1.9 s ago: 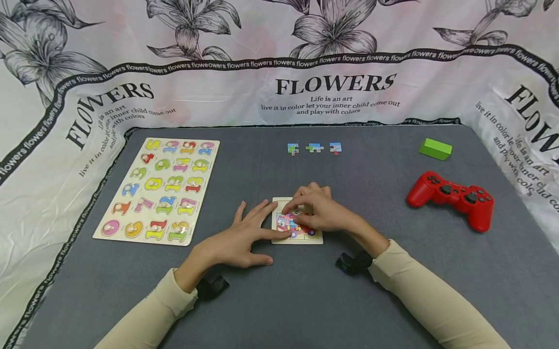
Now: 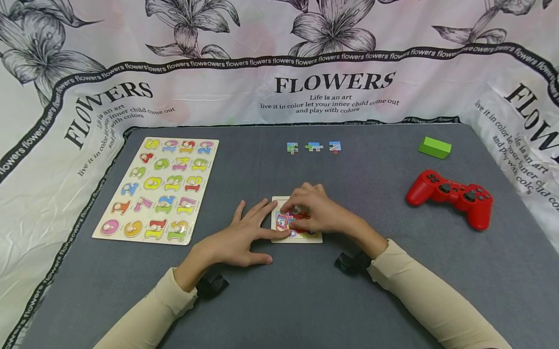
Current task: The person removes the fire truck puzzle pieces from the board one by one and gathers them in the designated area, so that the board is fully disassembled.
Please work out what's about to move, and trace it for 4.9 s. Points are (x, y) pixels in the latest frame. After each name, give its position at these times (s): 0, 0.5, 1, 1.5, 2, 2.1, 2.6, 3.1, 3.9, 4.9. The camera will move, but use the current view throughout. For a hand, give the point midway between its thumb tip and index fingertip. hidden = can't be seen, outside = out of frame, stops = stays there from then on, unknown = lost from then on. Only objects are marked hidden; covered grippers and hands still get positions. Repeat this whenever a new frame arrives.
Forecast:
pink and red truck cab puzzle piece: (283, 217) (283, 218) (283, 217) (283, 217) (285, 215) (286, 212) (294, 190) (295, 169) (293, 165) (293, 163)
right hand: (290, 219) (290, 219) (289, 219) (288, 218) (290, 216) (291, 213) (300, 191) (301, 170) (301, 166) (303, 171)

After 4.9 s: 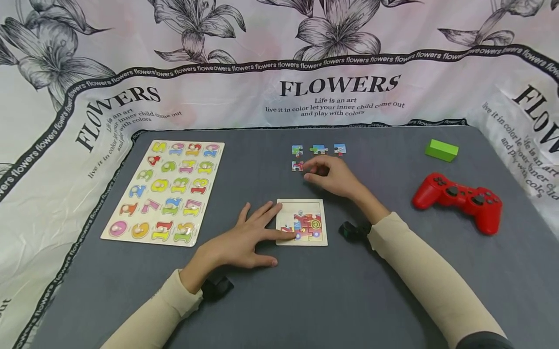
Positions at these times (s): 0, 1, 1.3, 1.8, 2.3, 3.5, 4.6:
red and blue truck body puzzle piece: (301, 221) (302, 221) (302, 221) (302, 221) (302, 221) (301, 219) (314, 190)
right hand: (308, 174) (307, 217) (306, 218) (306, 219) (306, 219) (304, 218) (317, 189)

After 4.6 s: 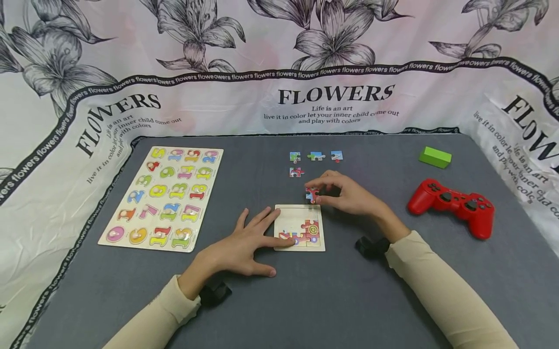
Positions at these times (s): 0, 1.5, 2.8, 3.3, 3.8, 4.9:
red and blue truck body puzzle piece: (312, 195) (316, 174) stops
right hand: (315, 194) (318, 173) (322, 172) (322, 171) (321, 171) (316, 217)

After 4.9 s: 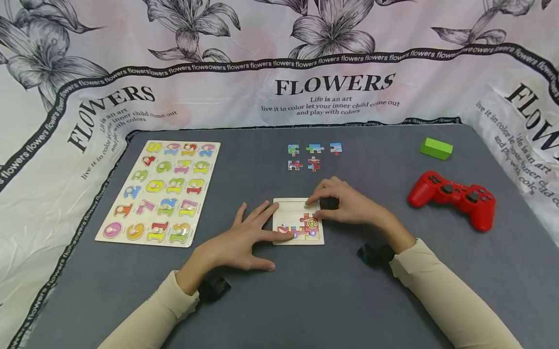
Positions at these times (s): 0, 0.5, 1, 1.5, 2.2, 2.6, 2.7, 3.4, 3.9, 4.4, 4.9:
red puzzle piece with yellow hose reel: (311, 222) (311, 222) (310, 222) (311, 222) (312, 220) (311, 215) (311, 214) (318, 199) (330, 178) (331, 165) (336, 166)
right hand: (315, 212) (312, 222) (312, 223) (312, 224) (312, 221) (313, 216) (313, 215) (322, 199) (334, 178) (332, 165) (337, 166)

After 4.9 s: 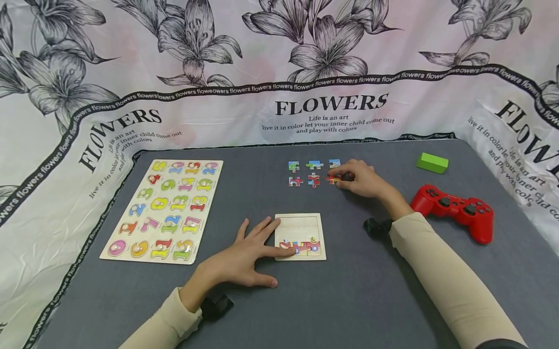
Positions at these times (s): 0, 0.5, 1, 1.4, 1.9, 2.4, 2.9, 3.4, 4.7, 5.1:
right hand: (336, 179) (337, 179) (336, 178) (338, 175) (335, 180) (323, 194) (306, 223) (295, 239) stops

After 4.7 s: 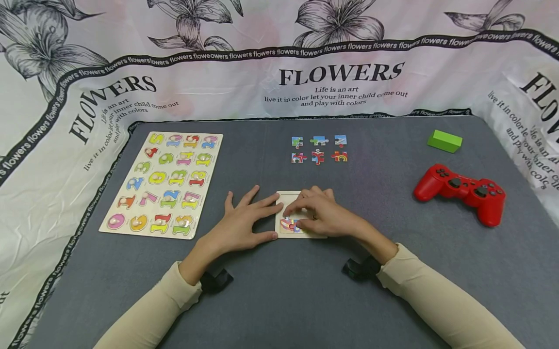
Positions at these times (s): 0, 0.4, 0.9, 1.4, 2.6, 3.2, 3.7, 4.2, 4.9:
red and white truck bumper puzzle piece: (286, 225) (287, 224) (286, 224) (287, 223) (295, 203) (304, 185) (303, 181) (300, 178) (298, 175)
right hand: (296, 220) (295, 220) (293, 225) (292, 226) (301, 204) (309, 187) (308, 182) (305, 179) (306, 178)

